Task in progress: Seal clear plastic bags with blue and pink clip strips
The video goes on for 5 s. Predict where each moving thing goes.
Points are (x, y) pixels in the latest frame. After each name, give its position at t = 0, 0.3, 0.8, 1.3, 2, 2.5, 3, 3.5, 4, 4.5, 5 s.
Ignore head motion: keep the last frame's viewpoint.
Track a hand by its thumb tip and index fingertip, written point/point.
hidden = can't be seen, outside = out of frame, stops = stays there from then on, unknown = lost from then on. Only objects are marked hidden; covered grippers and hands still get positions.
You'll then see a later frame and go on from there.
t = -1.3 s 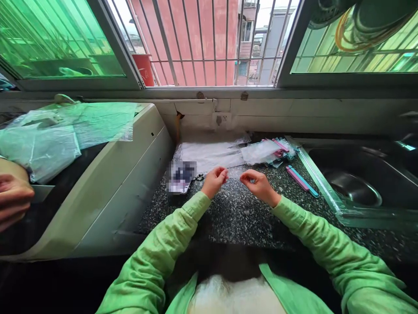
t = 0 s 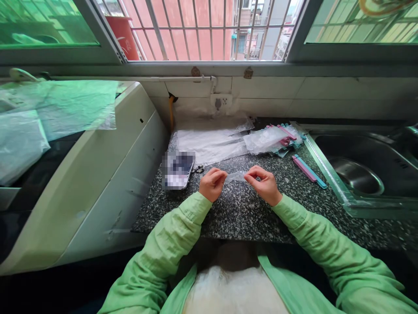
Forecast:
small clear plastic bag: (235, 176) (236, 176) (238, 176) (232, 167) (235, 169) (237, 175) (237, 180) (232, 176) (232, 174) (233, 190) (238, 188)
left hand: (227, 176)/(229, 177) (227, 174)/(228, 177) (230, 175)/(228, 179) (231, 174)/(227, 177) (229, 176)/(224, 173) (227, 177)/(229, 177) (228, 176)/(227, 179) (223, 169)/(219, 173) (224, 170)/(220, 174) (234, 180)/(230, 182) (235, 179)/(230, 184)
right hand: (244, 175)/(248, 180) (247, 174)/(248, 179) (250, 171)/(251, 177) (244, 176)/(244, 174) (248, 174)/(250, 178) (246, 176)/(248, 179) (248, 178)/(246, 179) (243, 181)/(244, 177) (245, 178)/(245, 182) (244, 188)/(247, 193) (246, 179)/(248, 183)

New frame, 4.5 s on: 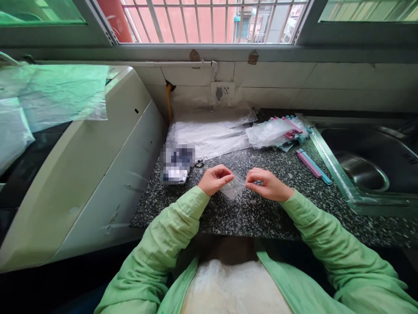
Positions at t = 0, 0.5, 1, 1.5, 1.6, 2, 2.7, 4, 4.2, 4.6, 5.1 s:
right hand: (246, 184)/(249, 189) (248, 174)/(251, 179) (241, 179)/(244, 182) (241, 178)/(244, 182) (241, 178)/(244, 182) (244, 175)/(245, 179) (242, 177)/(245, 182) stops

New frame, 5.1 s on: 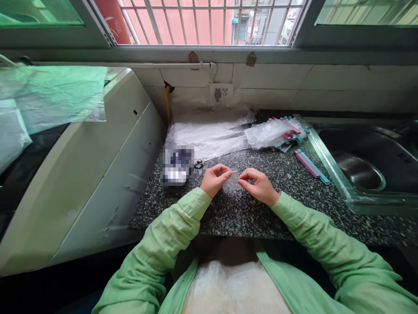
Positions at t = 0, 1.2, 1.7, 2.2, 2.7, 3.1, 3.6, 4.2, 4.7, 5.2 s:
small clear plastic bag: (234, 181) (237, 185) (237, 182) (234, 177) (229, 173) (229, 173) (228, 179) (226, 183) (226, 188) (227, 189)
pink clip strip: (307, 165) (307, 165) (307, 165) (307, 165) (303, 161) (303, 163) (235, 171) (233, 173) stops
left hand: (235, 173)/(230, 174) (239, 177)/(234, 179) (237, 175)/(233, 176) (234, 173)/(229, 176) (229, 170)/(224, 174) (228, 170)/(227, 171) (228, 170)/(227, 172) (221, 161)/(226, 173) stops
right hand: (239, 179)/(241, 183) (243, 176)/(245, 180) (246, 172)/(248, 177) (259, 166)/(259, 165) (304, 165)/(307, 165) (302, 165)/(305, 167) (240, 174)/(240, 172) (236, 176)/(238, 174) (235, 180)/(239, 180) (237, 180)/(240, 181)

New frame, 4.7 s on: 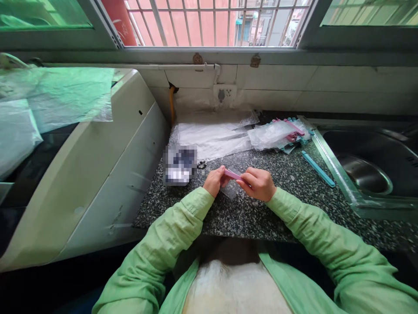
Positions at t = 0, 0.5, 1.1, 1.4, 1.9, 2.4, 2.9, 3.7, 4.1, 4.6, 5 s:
small clear plastic bag: (229, 188) (230, 190) (231, 188) (231, 187) (230, 184) (228, 182) (226, 179) (225, 179) (226, 178) (227, 171) (231, 172)
pink clip strip: (236, 176) (237, 177) (238, 176) (239, 175) (239, 173) (239, 171) (247, 169) (252, 170) (243, 170) (254, 161) (247, 167)
left hand: (226, 164)/(231, 178) (226, 163)/(229, 174) (227, 163)/(228, 174) (227, 163)/(231, 176) (225, 161)/(230, 173) (220, 159)/(224, 170) (215, 159)/(220, 167) (216, 158)/(219, 167) (218, 159)/(222, 168) (225, 165)/(225, 168) (229, 166)/(228, 169)
right hand: (238, 181)/(242, 181) (239, 181)/(243, 182) (240, 180)/(244, 180) (241, 179)/(244, 178) (246, 177)/(247, 175) (253, 174)/(254, 171) (257, 173)/(259, 170) (255, 172)/(255, 170) (249, 173)/(250, 173) (255, 164)/(256, 165) (249, 170)/(250, 174)

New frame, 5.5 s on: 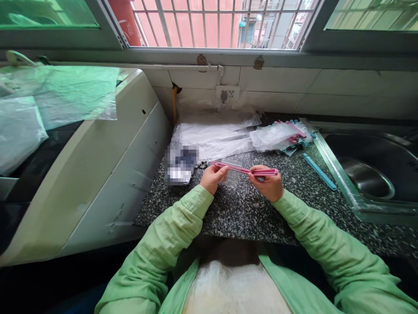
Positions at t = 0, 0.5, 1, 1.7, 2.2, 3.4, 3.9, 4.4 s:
small clear plastic bag: (232, 174) (232, 175) (234, 177) (233, 178) (234, 179) (232, 182) (232, 182) (237, 176)
pink clip strip: (247, 170) (240, 169) (236, 168) (234, 169) (234, 168) (236, 174) (235, 174) (239, 167)
left hand: (230, 166)/(228, 170) (232, 166)/(228, 171) (233, 168)/(231, 171) (232, 169)/(230, 171) (232, 170)/(230, 171) (233, 168)/(229, 170) (233, 169)/(228, 174) (237, 172)/(232, 176)
right hand: (249, 173)/(249, 175) (251, 174)/(248, 165) (248, 175)/(246, 169) (247, 174)/(244, 172) (248, 175)/(245, 172) (242, 178)/(243, 181) (242, 179)/(244, 181) (247, 173)/(249, 176)

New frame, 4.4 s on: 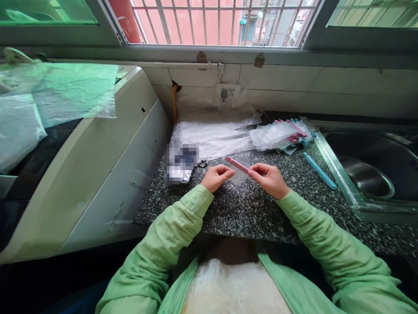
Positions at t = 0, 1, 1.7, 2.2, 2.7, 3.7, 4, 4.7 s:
small clear plastic bag: (237, 174) (236, 180) (232, 173) (241, 173) (286, 134) hidden hidden hidden
pink clip strip: (239, 166) (237, 172) (236, 163) (244, 164) (293, 124) hidden hidden hidden
left hand: (237, 171)/(232, 175) (236, 170)/(230, 172) (226, 162)/(224, 164) (240, 160)/(236, 163) (281, 127)/(278, 131) (259, 135)/(254, 134) (255, 135)/(250, 135) (239, 133)/(235, 132)
right hand: (247, 172)/(248, 175) (245, 175)/(246, 176) (240, 180)/(241, 182) (255, 169)/(254, 166) (296, 132)/(298, 131) (261, 111)/(259, 112) unknown

